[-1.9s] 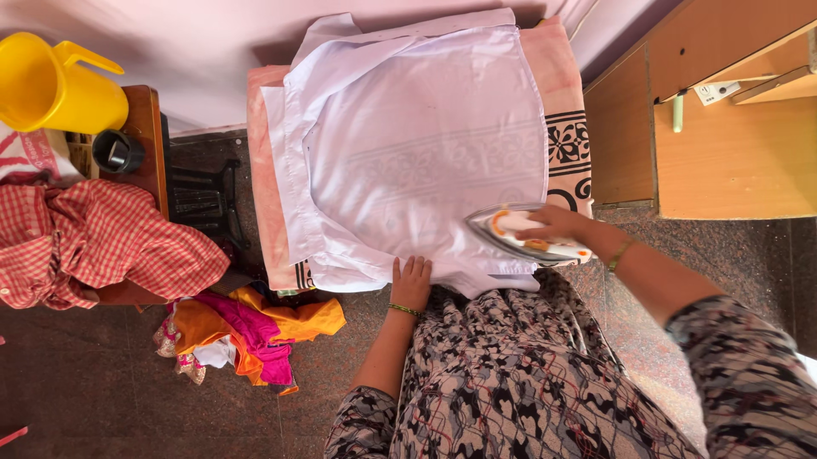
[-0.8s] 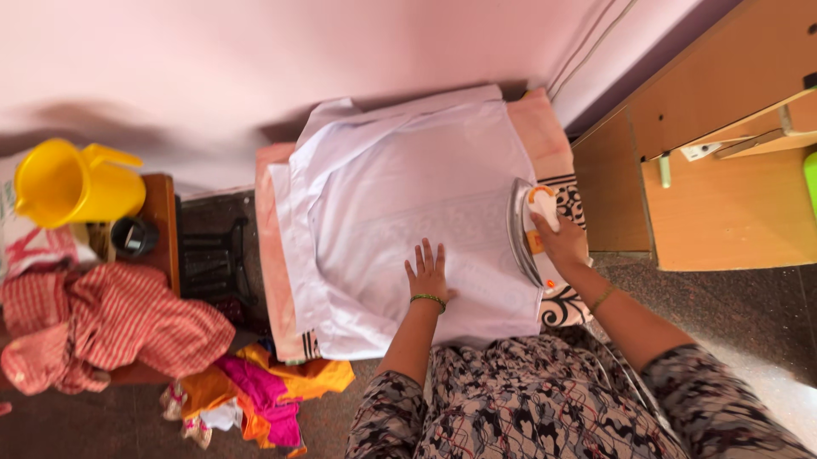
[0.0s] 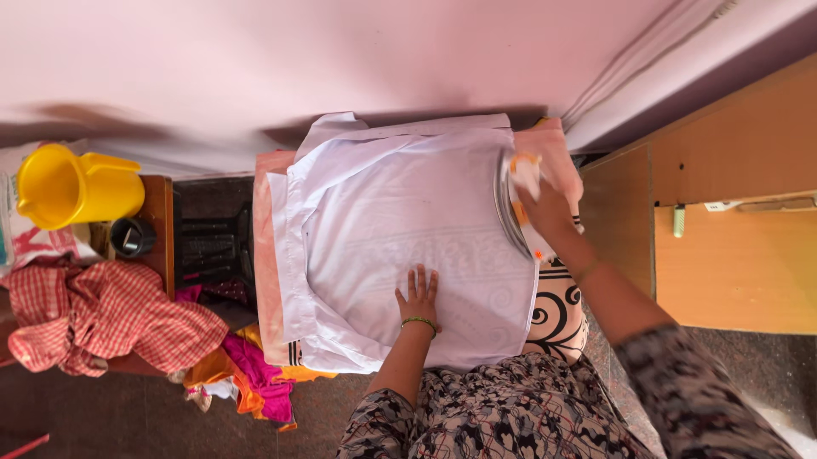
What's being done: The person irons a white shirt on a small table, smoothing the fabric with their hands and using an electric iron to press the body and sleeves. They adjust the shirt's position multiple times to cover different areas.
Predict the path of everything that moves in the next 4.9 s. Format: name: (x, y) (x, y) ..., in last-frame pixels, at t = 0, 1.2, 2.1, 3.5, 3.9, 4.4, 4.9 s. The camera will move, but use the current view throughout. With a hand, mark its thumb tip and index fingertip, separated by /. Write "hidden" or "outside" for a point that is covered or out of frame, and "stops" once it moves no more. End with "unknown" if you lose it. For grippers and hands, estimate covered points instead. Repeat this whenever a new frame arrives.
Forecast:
white and orange electric iron: (523, 204) (491, 200) (465, 192) (431, 221) (453, 269) (368, 218) (360, 217)
left hand: (440, 332)/(434, 270) (424, 336)/(402, 263) (423, 339)/(403, 265) (421, 340)/(405, 265) (433, 317)/(388, 265) (413, 321)/(358, 276) (410, 304)/(358, 273)
right hand: (515, 188)/(532, 183) (475, 174)/(505, 181) (444, 168)/(473, 173) (409, 205)/(436, 201) (436, 262)/(463, 258) (339, 202)/(364, 197) (329, 207)/(356, 196)

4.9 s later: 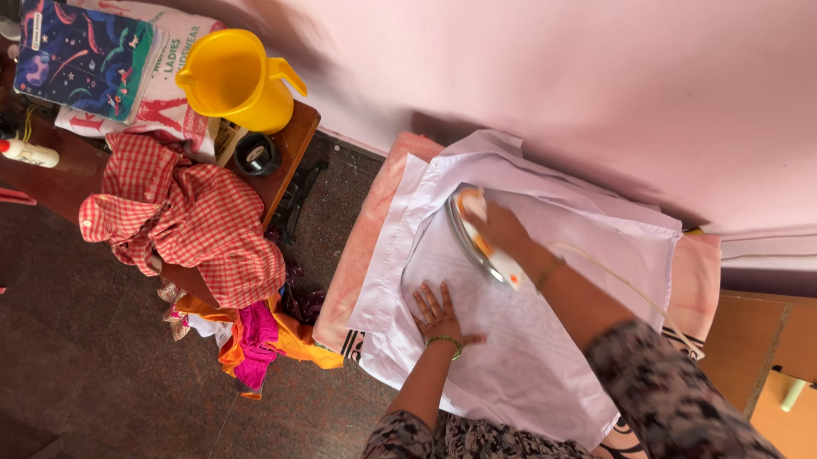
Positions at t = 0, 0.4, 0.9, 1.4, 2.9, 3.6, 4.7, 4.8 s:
white and orange electric iron: (481, 236) (540, 306) (535, 297) (475, 218) (526, 362) (455, 373) (465, 380) (479, 384)
white shirt: (511, 291) (511, 291) (529, 276) (526, 264) (508, 303) (524, 324) (536, 303) (537, 305)
left hand: (483, 338)/(439, 283) (461, 218)/(447, 194) (435, 196)/(434, 191) (408, 245)/(388, 226) (364, 262)/(354, 260) (360, 329)/(368, 335) (390, 370)/(379, 359) (391, 368)/(379, 368)
right hand: (461, 214)/(481, 211) (528, 293)/(544, 288) (525, 291)/(548, 293) (451, 204)/(475, 204) (510, 370)/(529, 353) (424, 377)/(450, 360) (434, 400)/(457, 377) (447, 403)/(467, 379)

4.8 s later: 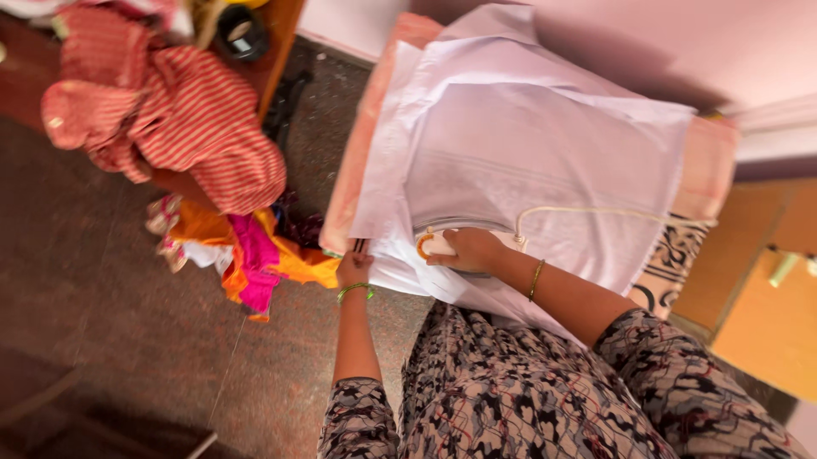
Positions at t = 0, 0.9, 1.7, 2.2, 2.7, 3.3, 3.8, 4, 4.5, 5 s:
white and orange electric iron: (462, 246) (669, 271) stops
white shirt: (521, 176) (494, 174) (502, 164) (511, 170) (512, 175) (508, 174) stops
left hand: (374, 254)/(362, 255) (363, 244)/(351, 247) (387, 233)/(416, 211) (397, 235)/(413, 208) (387, 227)/(418, 202) (379, 259)/(404, 212) (362, 245)/(383, 212) (372, 239)/(377, 203) (362, 233)/(379, 205) (376, 226)/(378, 200)
right hand: (429, 263)/(450, 246) (687, 237)/(673, 267) (554, 325)/(575, 306) (547, 326)/(557, 326) (531, 316)/(528, 303) (559, 269)/(553, 234) (608, 274)/(601, 259) (572, 278)/(592, 271) (586, 320)/(588, 311) (563, 280)/(555, 255)

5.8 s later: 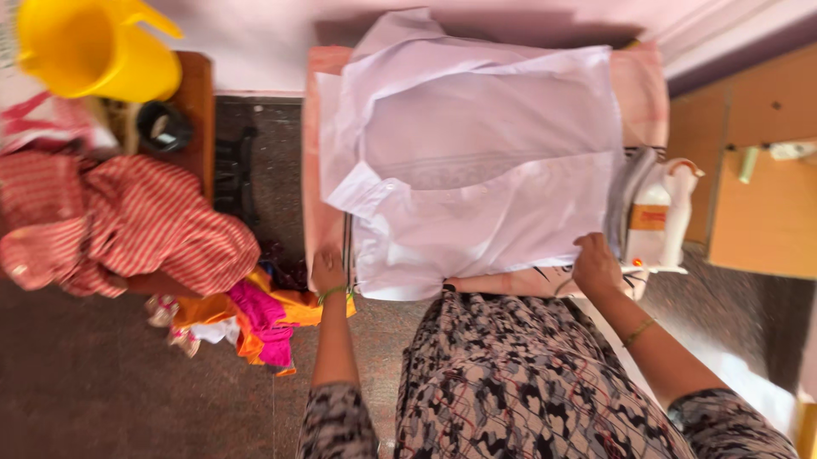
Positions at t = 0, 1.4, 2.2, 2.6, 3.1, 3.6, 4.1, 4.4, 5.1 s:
white shirt: (470, 163) (467, 173) (458, 177) (441, 154) (417, 132) (396, 119) (422, 128) (423, 118) (448, 121)
left hand: (336, 244)/(328, 242) (314, 204)/(309, 198) (340, 218)/(310, 215) (334, 212)/(336, 206) (318, 210)/(338, 208) (332, 185)/(296, 176) (346, 190)/(318, 167) (333, 183)/(305, 157) (354, 230)/(319, 226)
right hand: (583, 253)/(576, 243) (525, 267)/(529, 252) (499, 242)/(508, 234) (339, 63)/(338, 50) (305, 22)/(320, 32) (298, 41)/(282, 41) (323, 41)/(315, 45) (329, 99)/(311, 78) (370, 192)/(347, 166)

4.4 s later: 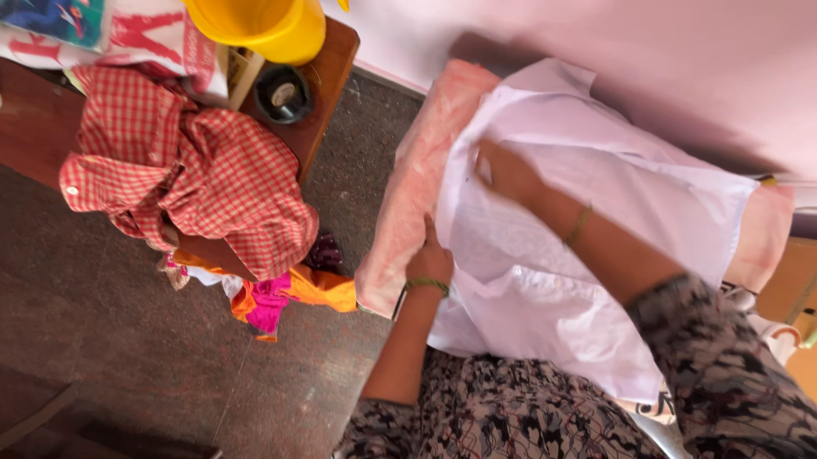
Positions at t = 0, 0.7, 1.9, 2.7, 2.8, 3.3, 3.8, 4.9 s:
white shirt: (574, 236) (581, 234) (563, 229) (539, 221) (534, 219) (514, 204) (513, 198) (492, 191)
left hand: (444, 251)/(422, 213) (448, 303)/(411, 284) (511, 346)/(466, 298) (503, 339)/(459, 294) (501, 336)/(471, 296) (586, 317)/(607, 313) (656, 315)/(644, 278) (655, 284)/(653, 267)
right hand: (481, 177)/(471, 150) (493, 285)/(482, 255) (621, 300)/(633, 298) (660, 324)/(664, 315) (669, 352)/(673, 342) (631, 387)/(632, 380) (630, 402)/(631, 386) (732, 345)/(780, 354)

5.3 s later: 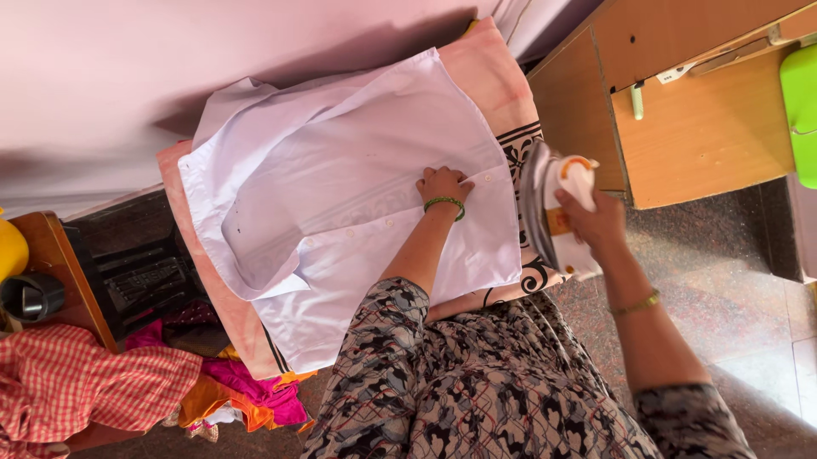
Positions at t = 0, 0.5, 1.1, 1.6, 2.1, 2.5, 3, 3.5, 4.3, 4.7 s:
white and orange electric iron: (559, 212) (505, 234) (496, 251) (493, 252) (477, 249) (520, 264) (481, 343) (508, 328) (589, 351) (582, 328)
white shirt: (355, 204) (347, 201) (383, 201) (386, 202) (379, 204) (409, 211) stops
left hand: (472, 186)/(465, 184) (455, 171)/(460, 171) (330, 272)/(310, 249) (291, 256)/(285, 262) (286, 258)/(280, 262) (348, 309)/(331, 297) (404, 370)/(385, 364) (477, 388)/(478, 382) (482, 325)/(490, 325) (510, 297)/(514, 299)
right hand: (559, 196)/(568, 207) (506, 221)/(518, 238) (504, 237)/(524, 251) (504, 234)/(522, 249) (488, 228)/(506, 239) (533, 266)/(554, 254) (496, 361)/(510, 334) (512, 325)/(530, 294) (601, 340)/(599, 307) (587, 315)/(592, 291)

